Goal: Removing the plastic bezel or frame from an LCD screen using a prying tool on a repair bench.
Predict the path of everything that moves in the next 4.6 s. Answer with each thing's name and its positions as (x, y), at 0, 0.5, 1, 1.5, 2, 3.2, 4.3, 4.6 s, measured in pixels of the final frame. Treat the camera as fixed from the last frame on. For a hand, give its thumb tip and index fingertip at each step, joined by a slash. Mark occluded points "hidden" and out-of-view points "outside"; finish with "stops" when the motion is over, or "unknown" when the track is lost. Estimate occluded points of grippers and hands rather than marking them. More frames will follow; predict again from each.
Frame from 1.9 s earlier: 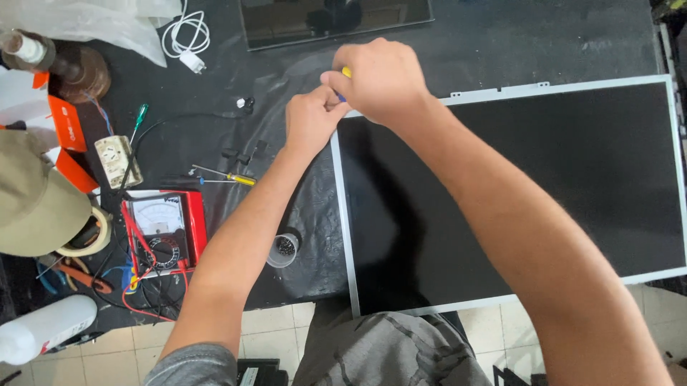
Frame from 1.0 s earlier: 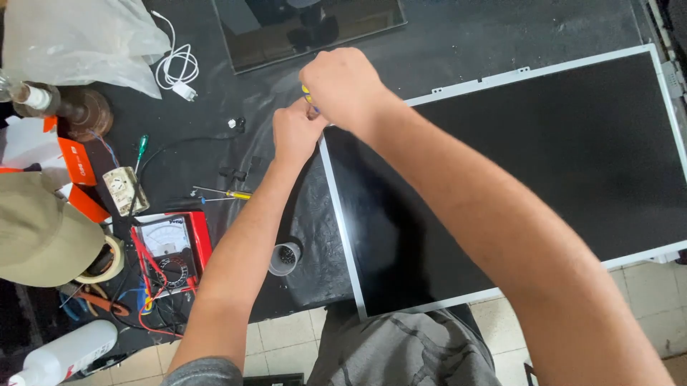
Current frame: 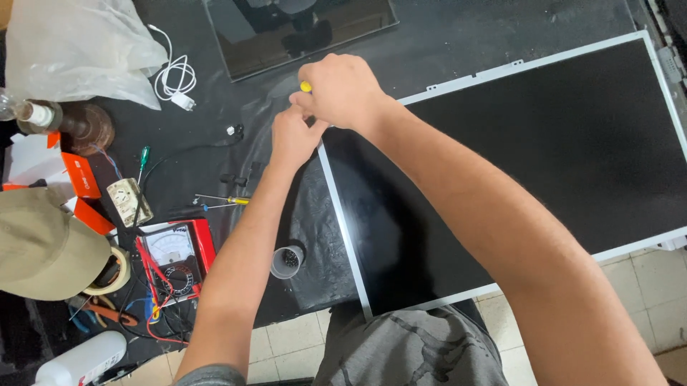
blue and yellow screwdriver: (308, 93) (306, 95) (307, 97) (308, 99) (442, 78) hidden (505, 41) (506, 41)
left hand: (326, 112)/(315, 122) (323, 112)/(318, 125) (324, 111)/(312, 126) (332, 112)/(316, 126) (471, 89)/(465, 81) (488, 69)/(479, 87) (495, 66)/(483, 79) (497, 64)/(486, 79)
right hand: (300, 94)/(315, 93) (300, 92)/(321, 100) (295, 96)/(307, 93) (337, 82)/(343, 103) (505, 118)/(508, 139) (506, 41)/(534, 58) (521, 32)/(513, 41) (519, 32)/(510, 42)

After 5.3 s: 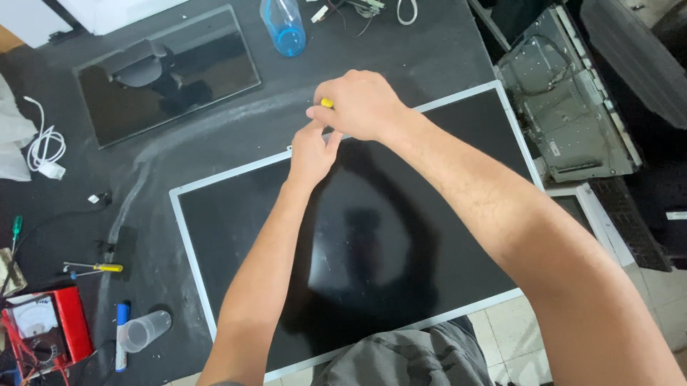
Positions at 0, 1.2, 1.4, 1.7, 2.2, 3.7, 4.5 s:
blue and yellow screwdriver: (327, 107) (311, 115) (344, 121) (314, 157) (325, 224) (506, 48) (512, 61)
left hand: (337, 126)/(334, 131) (338, 124)/(332, 129) (370, 126)/(364, 128) (349, 144)/(334, 141) (357, 205)/(342, 205) (501, 65)/(492, 61) (499, 74)/(482, 88)
right hand: (313, 109)/(325, 115) (325, 86)/(326, 87) (377, 110)/(372, 122) (379, 134)/(372, 130) (340, 130)/(342, 134) (529, 20)/(552, 42) (517, 44)/(557, 41)

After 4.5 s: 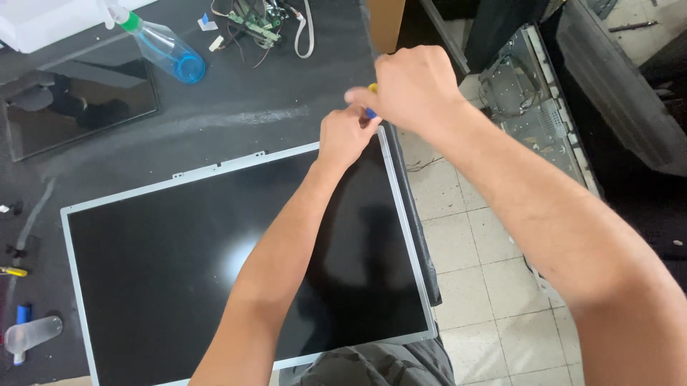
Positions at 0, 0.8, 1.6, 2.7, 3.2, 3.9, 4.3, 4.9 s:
blue and yellow screwdriver: (371, 109) (370, 99) (361, 97) (341, 285) (406, 334) (423, 346) (428, 354) (431, 356)
left hand: (374, 118)/(361, 129) (376, 116)/(366, 123) (376, 119)/(365, 114) (361, 294)/(361, 281) (421, 345)/(417, 337) (411, 341)/(404, 337) (418, 341)/(408, 346) (424, 349)/(413, 355)
right hand: (354, 99)/(397, 98) (355, 93)/(365, 99) (349, 99)/(356, 101) (453, 295)/(450, 319) (481, 322)/(482, 357) (422, 384)/outside outside/(441, 375) outside/(432, 376)

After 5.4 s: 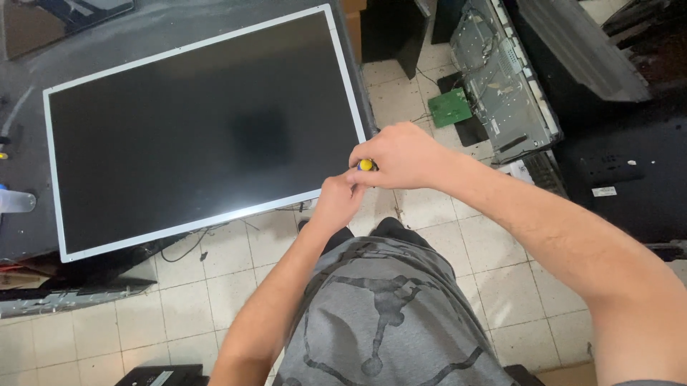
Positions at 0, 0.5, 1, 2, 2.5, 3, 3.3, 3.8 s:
blue and yellow screwdriver: (366, 166) (364, 166) (362, 165) (155, 225) (21, 274) outside outside (54, 281)
left hand: (364, 180)/(359, 187) (363, 178)/(353, 185) (367, 180)/(361, 181) (177, 224)/(171, 219) (42, 270)/(35, 266) (10, 274)/(7, 269) (3, 287)/(3, 288) (62, 266)/(78, 275)
right hand: (351, 176)/(358, 170) (351, 179)/(358, 173) (350, 177)/(350, 168) (349, 165)/(340, 169) (228, 187)/(231, 220) (155, 202)/(159, 232) (162, 213)/(162, 241) (268, 212)/(265, 219)

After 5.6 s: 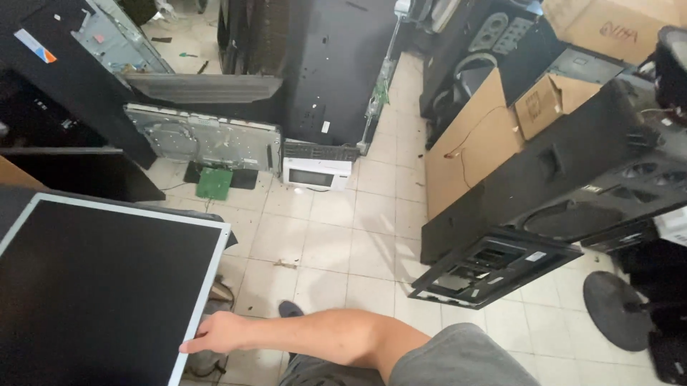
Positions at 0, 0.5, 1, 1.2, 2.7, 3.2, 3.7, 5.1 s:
large LCD panel with silver frame: (91, 306) outside outside (105, 358) (108, 320) (114, 314) (95, 340) (95, 340)
right hand: (177, 346)/(190, 347) (199, 310)/(208, 305) (171, 209)/(190, 209) (165, 211)/(186, 206) unknown

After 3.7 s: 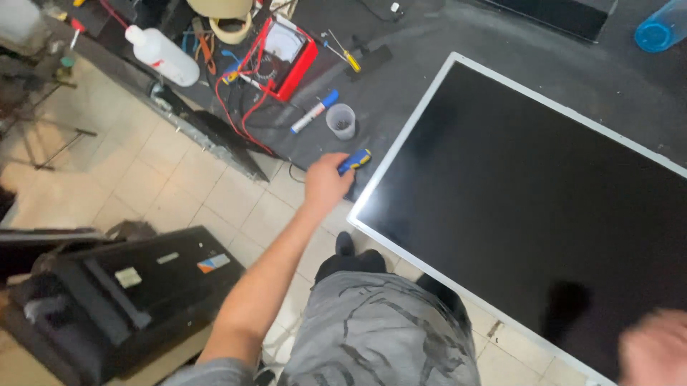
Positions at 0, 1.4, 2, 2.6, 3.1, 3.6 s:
right hand: (664, 307)/(661, 335) outside/(4, 13) outside (203, 175)/(213, 176) (333, 261)/(349, 257) (423, 289)/(450, 278)

